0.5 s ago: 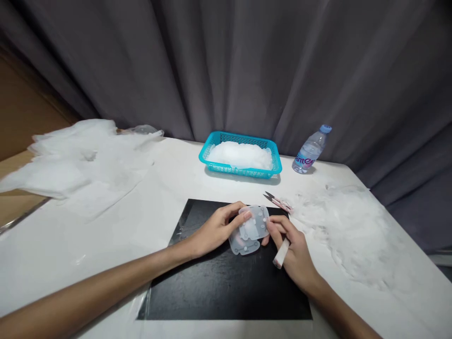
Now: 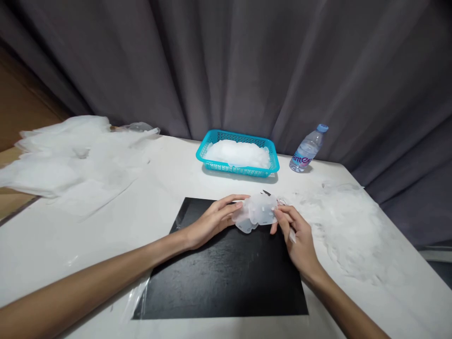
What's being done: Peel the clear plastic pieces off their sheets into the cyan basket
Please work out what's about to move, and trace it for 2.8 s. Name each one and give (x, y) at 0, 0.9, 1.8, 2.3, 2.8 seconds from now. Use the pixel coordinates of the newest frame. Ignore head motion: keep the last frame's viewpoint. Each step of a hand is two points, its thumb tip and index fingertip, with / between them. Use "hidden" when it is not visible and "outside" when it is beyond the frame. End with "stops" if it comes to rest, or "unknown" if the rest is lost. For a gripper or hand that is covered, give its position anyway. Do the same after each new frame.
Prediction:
white flat hand tool: (292, 234) (314, 227) (265, 244) (258, 246) (258, 251)
clear plastic piece: (244, 219) (250, 217) (244, 182) hidden hidden
thin translucent plastic piece: (263, 209) (283, 200) hidden hidden hidden
left hand: (246, 206)/(253, 201) (242, 199)/(253, 202) (246, 177)/(238, 169) (241, 148)/(237, 140) (239, 143)/(237, 129)
right hand: (277, 211)/(274, 215) (296, 204)/(292, 206) (263, 220)/(261, 211) (260, 221)/(258, 214) (258, 225)/(256, 219)

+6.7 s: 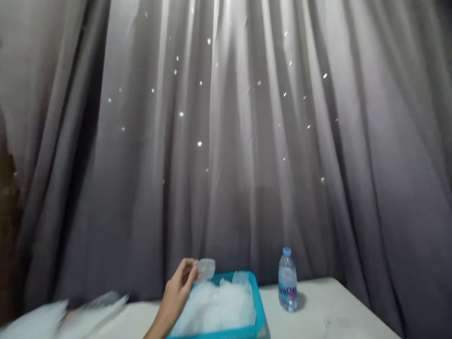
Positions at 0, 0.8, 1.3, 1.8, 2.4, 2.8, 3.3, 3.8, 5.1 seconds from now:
clear plastic piece: (206, 269) (224, 287) (233, 294) hidden hidden hidden hidden hidden hidden
left hand: (201, 266)/(197, 268) (218, 280)/(219, 289) (212, 272)/(232, 286) (228, 303)/(227, 277) (205, 291)/(199, 289) (156, 312)/(148, 312) outside outside outside
right hand: (254, 308)/(256, 288) outside outside outside outside outside outside outside outside

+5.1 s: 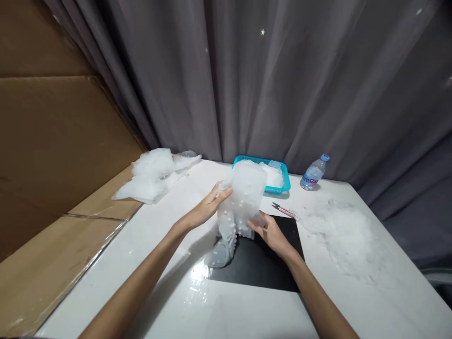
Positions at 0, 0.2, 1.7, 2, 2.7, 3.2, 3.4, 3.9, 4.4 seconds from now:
white flat hand tool: hidden hidden hidden hidden (261, 211) (268, 217) (271, 223) (260, 228) (264, 223)
sheet of clear plastic pieces: (239, 207) (235, 213) (253, 220) (251, 214) (247, 222) (247, 225) stops
left hand: (231, 187)/(234, 192) (224, 188)/(228, 192) (243, 216)/(235, 208) (245, 205)/(243, 206) (252, 198)/(254, 203) (255, 206)/(253, 211) (256, 205)/(254, 211) (253, 209)/(247, 212) (254, 204)/(251, 210)
right hand: (248, 219)/(245, 212) (261, 213)/(256, 220) (278, 186)/(276, 194) (280, 185)/(281, 194) (250, 204)/(245, 190) (255, 205)/(257, 211) stops

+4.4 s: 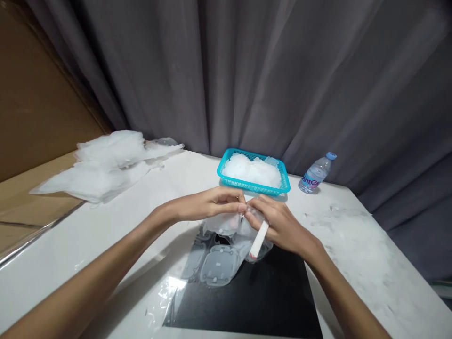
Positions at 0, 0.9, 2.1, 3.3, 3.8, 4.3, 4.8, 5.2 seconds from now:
white flat hand tool: (259, 239) (263, 216) (255, 229) (254, 235) (261, 231) (269, 238) (274, 236) (276, 237)
left hand: (247, 210)/(243, 218) (245, 220)/(241, 217) (255, 209)/(247, 214) (242, 201)/(238, 206) (256, 211)/(251, 209) (254, 210)/(247, 215) (254, 212)/(245, 220) (244, 202)/(237, 211)
right hand: (248, 214)/(249, 219) (258, 196)/(256, 201) (254, 209)/(249, 212) (257, 207)/(257, 215) (254, 212)/(254, 211) (264, 213)/(257, 218) (266, 214)/(269, 221) (266, 214)/(268, 217)

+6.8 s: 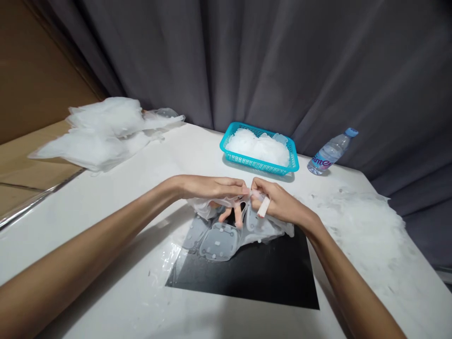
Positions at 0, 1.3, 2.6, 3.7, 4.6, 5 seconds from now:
white flat hand tool: (263, 207) (264, 211) (270, 210) (262, 214) (255, 223) (256, 225)
sheet of clear plastic pieces: (233, 224) (236, 227) (238, 225) (241, 227) stops
left hand: (255, 205)/(248, 208) (253, 201)/(243, 207) (246, 197)/(230, 201) (252, 220)/(249, 219) (252, 208)/(252, 209) (250, 206)/(242, 210)
right hand: (253, 201)/(258, 198) (250, 201)/(253, 205) (259, 198)/(260, 208) (253, 213)/(258, 208) (252, 213)/(253, 214) (253, 211)/(254, 215)

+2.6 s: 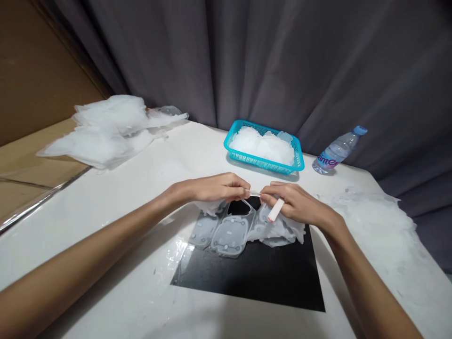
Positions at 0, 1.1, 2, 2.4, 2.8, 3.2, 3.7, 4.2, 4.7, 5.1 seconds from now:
white flat hand tool: (275, 210) (267, 213) (260, 222) (261, 224) (252, 235) (250, 241) (256, 242) (261, 248) (268, 247) (270, 236)
sheet of clear plastic pieces: (242, 224) (246, 226) (246, 223) (247, 223) (245, 224) (244, 225) (239, 225) (237, 225) (221, 216) (223, 219)
left hand: (251, 196)/(235, 201) (257, 220)/(254, 218) (257, 207)/(257, 208) (255, 205)/(246, 209) (251, 210)/(246, 211) (248, 216)/(245, 215) (253, 213)/(247, 212) (256, 218)/(251, 223) (247, 198)/(241, 206) (246, 211)/(240, 212)
right hand: (264, 197)/(265, 208) (258, 213)/(263, 207) (257, 212)/(257, 213) (258, 211)/(258, 214) (254, 213)/(255, 217) (255, 218)/(252, 215) (263, 220)/(259, 220) (254, 227)/(257, 225) (271, 221)/(269, 229) (269, 212)/(271, 216)

